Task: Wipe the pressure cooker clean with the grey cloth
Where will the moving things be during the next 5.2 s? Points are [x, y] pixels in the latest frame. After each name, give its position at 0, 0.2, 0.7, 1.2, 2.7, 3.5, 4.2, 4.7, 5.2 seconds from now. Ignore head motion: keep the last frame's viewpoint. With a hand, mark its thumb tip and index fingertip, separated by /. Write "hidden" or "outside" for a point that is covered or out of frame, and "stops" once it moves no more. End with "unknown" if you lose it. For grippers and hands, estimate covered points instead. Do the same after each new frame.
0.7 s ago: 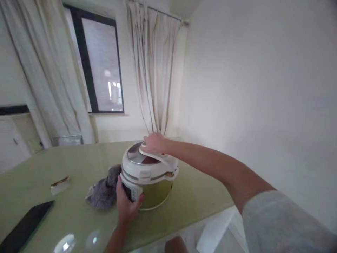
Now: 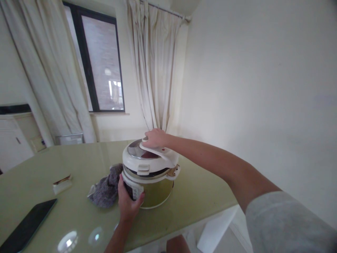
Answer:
white and steel cooker lid: [150, 156] [148, 151] [149, 158] [148, 160] [152, 163] [154, 164] [155, 163] [163, 168] [159, 162]
left hand: [143, 189]/[121, 175] [143, 189]/[121, 176] [142, 189]/[120, 175] [142, 188]/[120, 174] [144, 204]/[123, 185] [142, 203]/[127, 184] [142, 204]/[128, 185] [140, 202]/[130, 185] [140, 199]/[129, 184]
right hand: [143, 143]/[147, 139] [142, 140]/[145, 135] [148, 151]/[143, 144] [144, 147]/[144, 141] [146, 150]/[147, 142] [149, 146]/[149, 144] [149, 146]/[150, 146] [170, 136]/[165, 129] [187, 170]/[176, 165]

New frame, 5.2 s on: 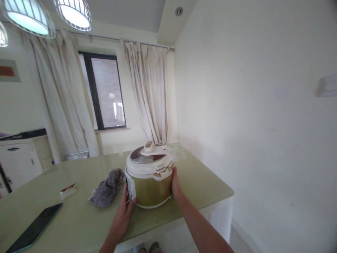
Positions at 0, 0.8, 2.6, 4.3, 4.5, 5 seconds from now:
gold and white pressure cooker: [150, 186] [152, 186] [150, 191] [161, 175] [168, 162] [170, 159]
white and steel cooker lid: [150, 160] [152, 160] [149, 164] [161, 153] [167, 146] [169, 143]
grey patterned cloth: [107, 190] [107, 190] [113, 189] hidden [179, 192] [178, 198]
left hand: [134, 196]/[125, 186] [132, 198]/[128, 188] [109, 191]/[105, 190] [159, 186]/[139, 175] [169, 173]/[151, 168] [152, 181]/[149, 177]
right hand: [175, 167]/[167, 164] [176, 177]/[173, 170] [176, 178]/[172, 178] unknown

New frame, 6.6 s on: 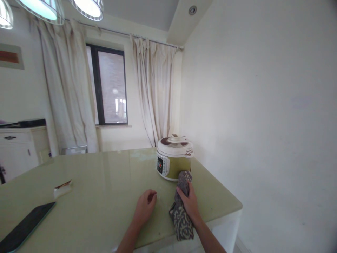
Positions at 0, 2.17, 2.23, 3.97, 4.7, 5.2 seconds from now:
gold and white pressure cooker: [174, 163] [163, 184] [161, 187] [154, 206] stops
white and steel cooker lid: [175, 145] [162, 160] [160, 160] [150, 169] stops
grey patterned cloth: [181, 209] [89, 200] [89, 200] [99, 199] [156, 235] [130, 244]
left hand: [156, 195]/[157, 195] [151, 193]/[138, 176] [148, 197]/[135, 179] [95, 169]/[94, 177] [130, 190]/[133, 183] [130, 180]/[136, 164]
right hand: [179, 187]/[185, 180] [187, 173]/[180, 168] [186, 176]/[179, 170] [147, 228]/[144, 216] [150, 171]/[147, 177] [146, 193]/[147, 180]

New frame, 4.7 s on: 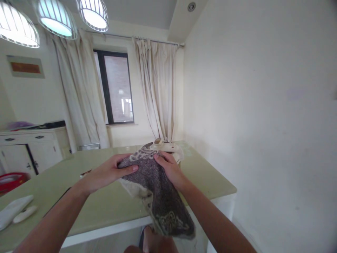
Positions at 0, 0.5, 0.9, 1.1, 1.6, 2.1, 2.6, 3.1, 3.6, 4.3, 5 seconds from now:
grey patterned cloth: [156, 190] [140, 190] [153, 182] [156, 177] [152, 143] [157, 146] [160, 150] [149, 158] [160, 155] [172, 146] [172, 150]
left hand: [139, 167]/[141, 165] [138, 161]/[142, 151] [139, 144]/[138, 134] [139, 130]/[134, 120] [152, 142]/[149, 137] [153, 124]/[156, 124] [140, 163]/[136, 155] [142, 180]/[136, 173] stops
right hand: [153, 155]/[151, 160] [150, 169]/[151, 161] [151, 151]/[157, 138] [149, 136]/[155, 119] [160, 117]/[158, 107] [158, 143]/[158, 124] [165, 159]/[163, 145] [150, 170]/[148, 156] [162, 162]/[158, 152] [165, 140]/[167, 137] [163, 148]/[164, 143]

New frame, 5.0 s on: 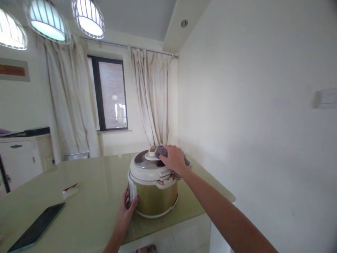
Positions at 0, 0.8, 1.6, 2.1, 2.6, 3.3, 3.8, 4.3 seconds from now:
grey patterned cloth: [170, 159] hidden [157, 162] [170, 172] [158, 185] [174, 171] [152, 171] [143, 174]

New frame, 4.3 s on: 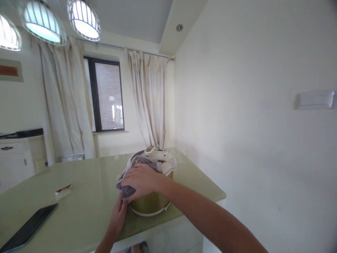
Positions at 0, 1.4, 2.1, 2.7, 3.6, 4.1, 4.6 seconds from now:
grey patterned cloth: [136, 173] hidden [168, 154] [181, 144] [162, 161] [162, 159] [172, 159]

